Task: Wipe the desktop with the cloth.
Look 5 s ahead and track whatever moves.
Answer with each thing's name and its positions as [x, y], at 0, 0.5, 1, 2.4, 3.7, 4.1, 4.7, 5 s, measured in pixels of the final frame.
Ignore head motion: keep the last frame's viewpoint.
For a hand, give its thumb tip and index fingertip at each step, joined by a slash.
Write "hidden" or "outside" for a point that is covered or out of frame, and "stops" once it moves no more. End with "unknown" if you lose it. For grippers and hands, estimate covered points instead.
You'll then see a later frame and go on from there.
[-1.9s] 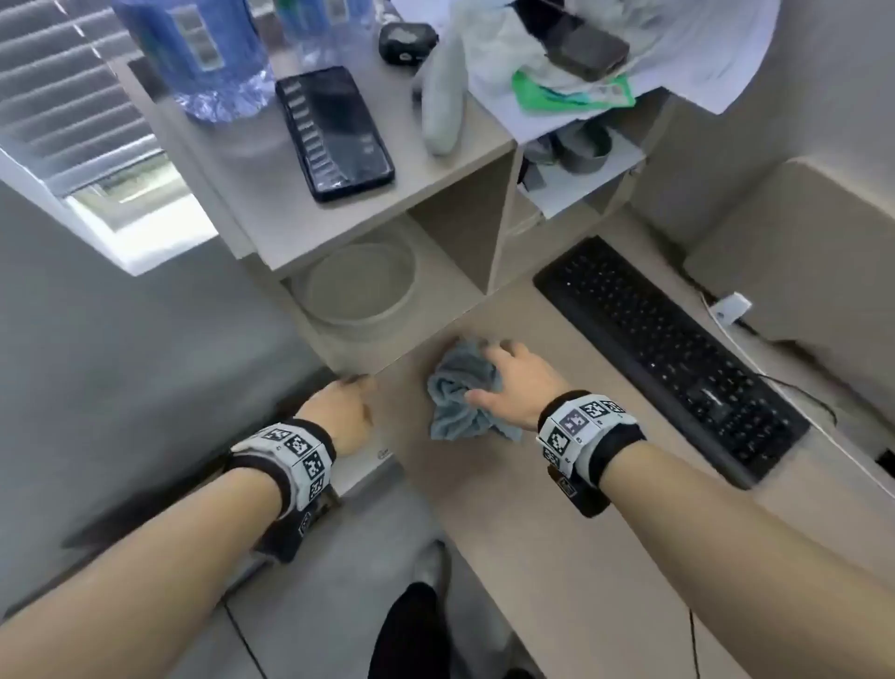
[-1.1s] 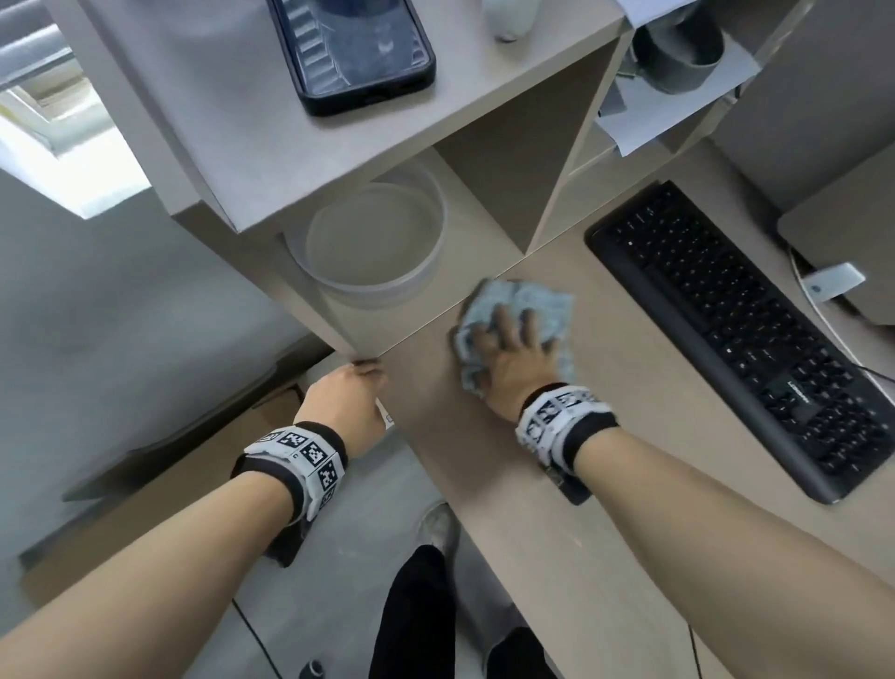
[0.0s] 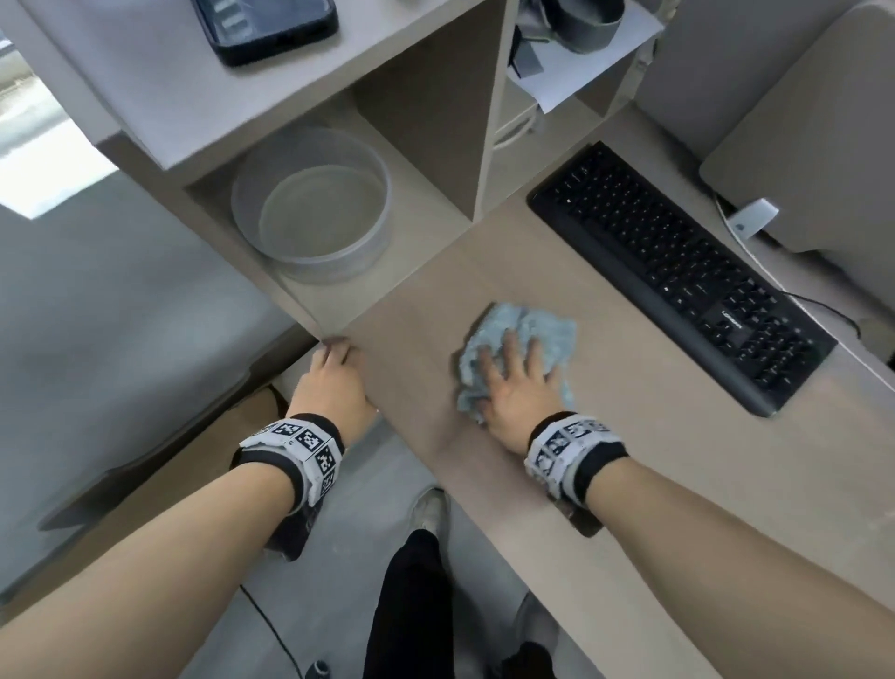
light blue cloth: [516, 357] [655, 435] [607, 425] [490, 262] [660, 440] [581, 458] [519, 466] [586, 526]
left hand: [361, 395]/[363, 357] [417, 466]/[424, 412] [404, 456]/[429, 407] [393, 342]/[409, 294] [463, 387]/[489, 342] [449, 400]/[496, 359] [407, 397]/[451, 362] [405, 402]/[451, 363]
right hand: [477, 403]/[483, 345] [610, 464]/[623, 413] [582, 466]/[575, 411] [455, 305]/[461, 256] [627, 468]/[623, 416] [533, 473]/[546, 431] [475, 508]/[481, 438] [544, 531]/[557, 481]

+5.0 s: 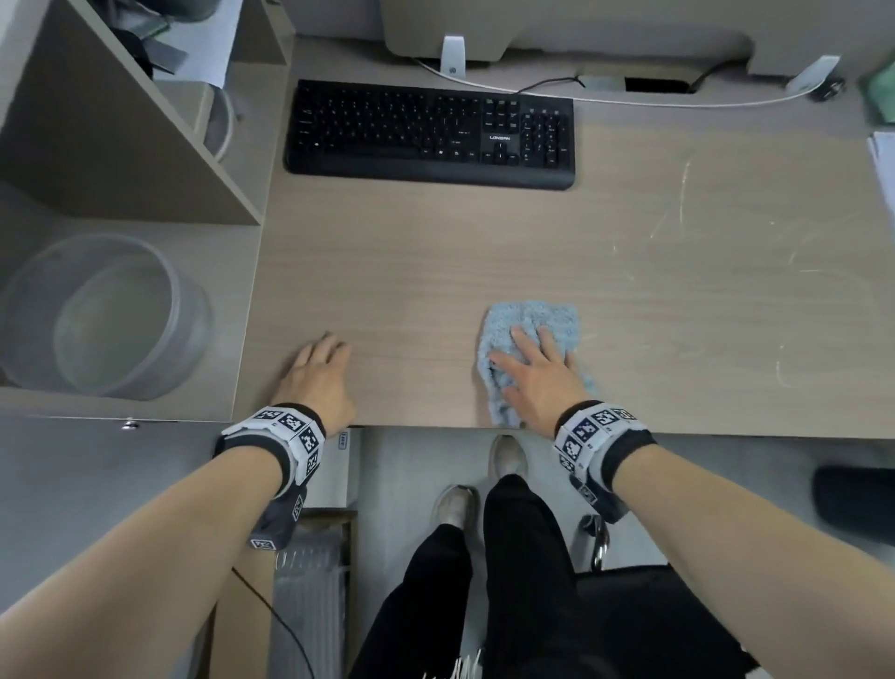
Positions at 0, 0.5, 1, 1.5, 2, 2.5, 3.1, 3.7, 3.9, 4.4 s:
light blue cloth: [531, 356] [457, 365] [591, 333] [662, 319] [594, 270] [684, 211] [697, 165] [670, 206] [592, 227] [586, 237]
left hand: [336, 397]/[344, 340] [333, 391]/[343, 346] [433, 356]/[447, 306] [457, 305]/[475, 263] [467, 304]/[482, 262] [471, 295]/[476, 265] [478, 263]/[483, 219] [467, 260]/[477, 219] [449, 258]/[463, 224] [433, 269]/[454, 240]
right hand: [510, 386]/[490, 346] [448, 413]/[419, 366] [556, 357]/[556, 314] [624, 341]/[629, 301] [564, 307]/[562, 256] [646, 232]/[656, 199] [660, 192]/[670, 158] [639, 228]/[642, 196] [563, 269]/[558, 218] [586, 255]/[576, 225]

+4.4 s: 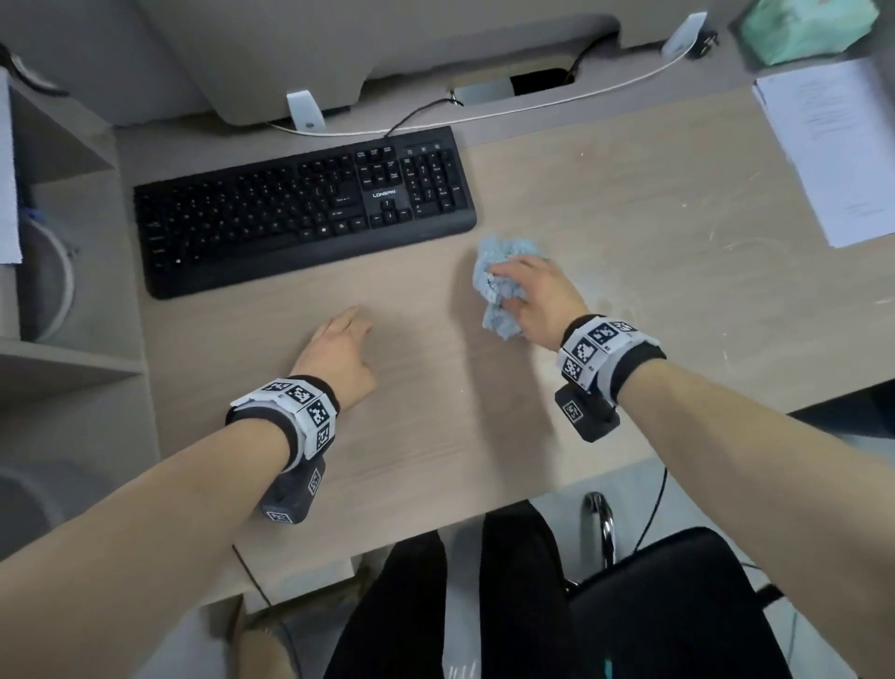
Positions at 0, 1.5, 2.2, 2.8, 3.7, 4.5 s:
light blue cloth: [505, 283] [518, 440] [648, 370] [767, 342] [745, 258] [671, 240]
left hand: [353, 370]/[368, 325] [404, 406]/[421, 360] [474, 371]/[490, 323] [546, 327]/[552, 289] [589, 280]/[602, 254] [543, 239]/[543, 212]
right hand: [510, 303]/[492, 271] [521, 500]/[500, 457] [625, 403]/[628, 354] [726, 368]/[746, 324] [697, 280]/[716, 244] [663, 287]/[650, 240]

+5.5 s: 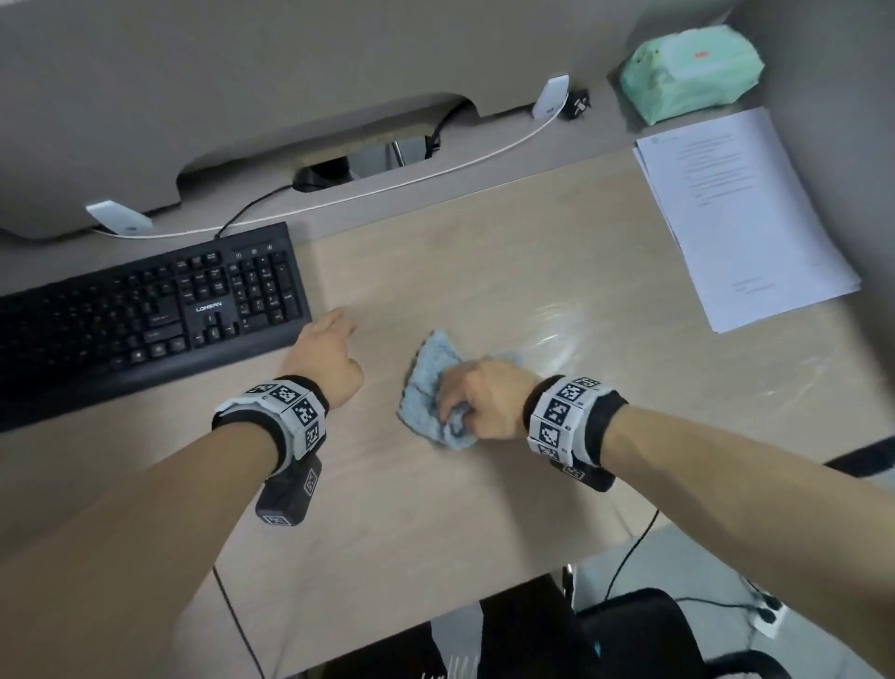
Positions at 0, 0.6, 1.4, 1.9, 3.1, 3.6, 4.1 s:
light blue cloth: [441, 389] [474, 448] [617, 551] [551, 427] [532, 259] [451, 246] [519, 261]
left hand: [343, 363]/[352, 319] [362, 396]/[382, 356] [426, 414]/[446, 372] [432, 398]/[456, 363] [447, 310]/[461, 270] [381, 305]/[377, 258] [390, 305]/[382, 258]
right hand: [468, 423]/[445, 426] [487, 484]/[472, 484] [607, 580]/[607, 593] [528, 475]/[536, 422] [534, 318]/[515, 256] [455, 309]/[430, 255] [497, 313]/[493, 255]

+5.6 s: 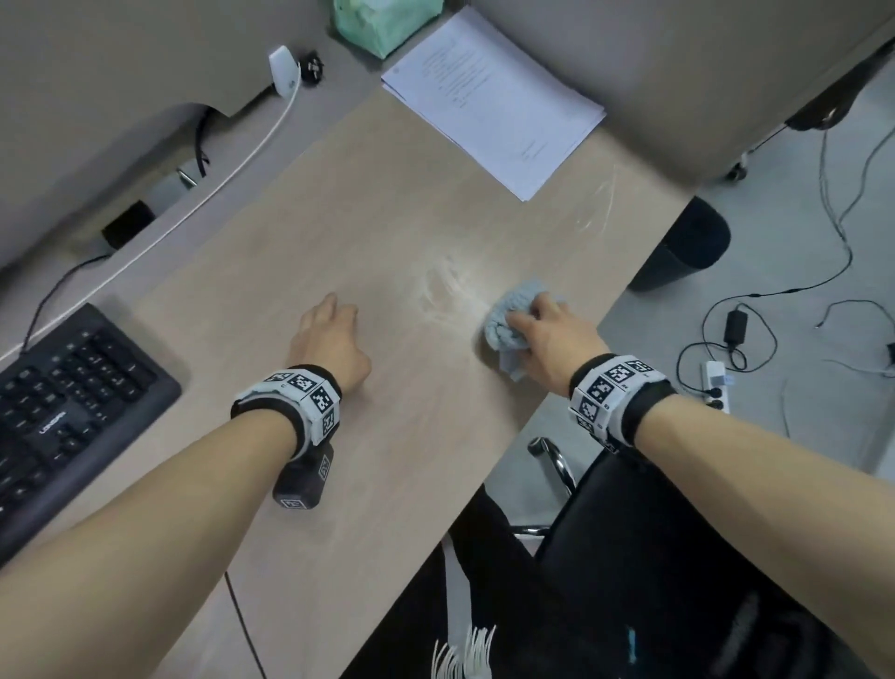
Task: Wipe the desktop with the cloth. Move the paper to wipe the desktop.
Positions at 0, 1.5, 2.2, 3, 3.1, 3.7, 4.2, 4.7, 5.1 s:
light blue cloth: [516, 323] [581, 220] [643, 186] [540, 174] [490, 159] [500, 210] [590, 243] [567, 236] [568, 198]
left hand: [348, 354]/[351, 309] [451, 271]/[451, 235] [445, 275]/[452, 239] [422, 256]/[430, 220] [397, 251]/[396, 215] [387, 263]/[384, 218] [424, 285]/[412, 250] [424, 284]/[416, 244] [462, 192]/[459, 193]
right hand: [514, 370]/[512, 325] [574, 250]/[567, 207] [634, 209]/[645, 184] [545, 195]/[546, 173] [492, 183]/[491, 158] [502, 230]/[505, 202] [598, 257]/[602, 234] [570, 240]/[581, 217] [584, 111]/[598, 140]

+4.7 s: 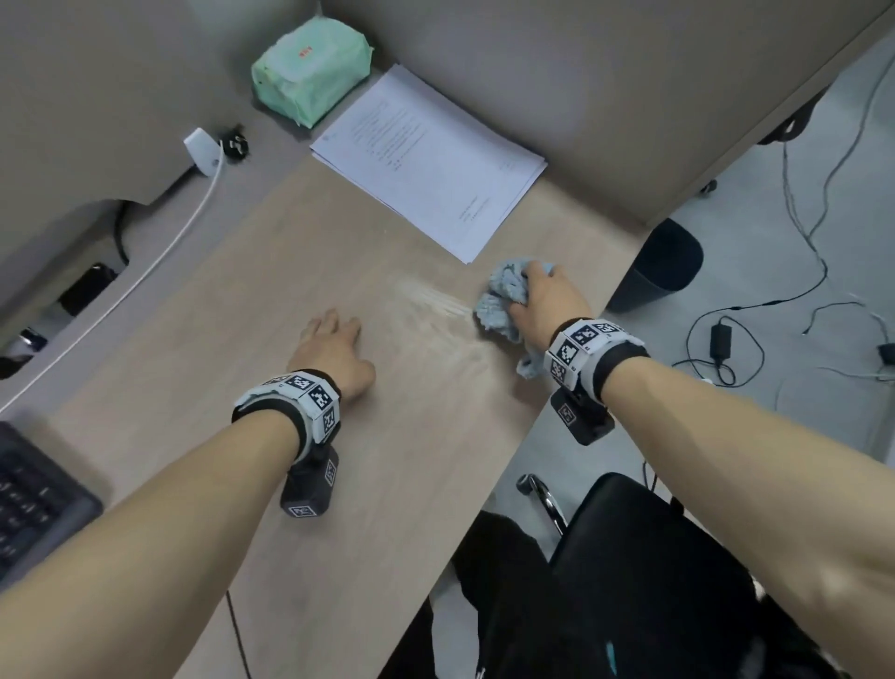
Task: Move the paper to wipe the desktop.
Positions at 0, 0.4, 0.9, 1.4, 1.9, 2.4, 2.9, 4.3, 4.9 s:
light blue cloth: [510, 302] [506, 265] [506, 265] [506, 265] [506, 265] [506, 265] [464, 240] [416, 153] [590, 223]
stack of white printed paper: [428, 161] [428, 161] [425, 158] [381, 166] [194, 351] [182, 399] [168, 389] stops
left hand: [364, 364]/[356, 319] [397, 265]/[394, 265] [426, 219]/[424, 213] [366, 204]/[371, 219] [183, 413]/[172, 408] [151, 427]/[81, 444] [323, 296]/[284, 275] [292, 273]/[263, 244] [307, 264]/[263, 245]
right hand: [514, 305]/[526, 279] [517, 171]/[537, 198] [513, 170]/[518, 179] [474, 163]/[467, 149] [325, 351]/[301, 342] [412, 279]/[425, 264] [438, 281]/[438, 259] [407, 207]/[381, 168] [569, 254]/[570, 213]

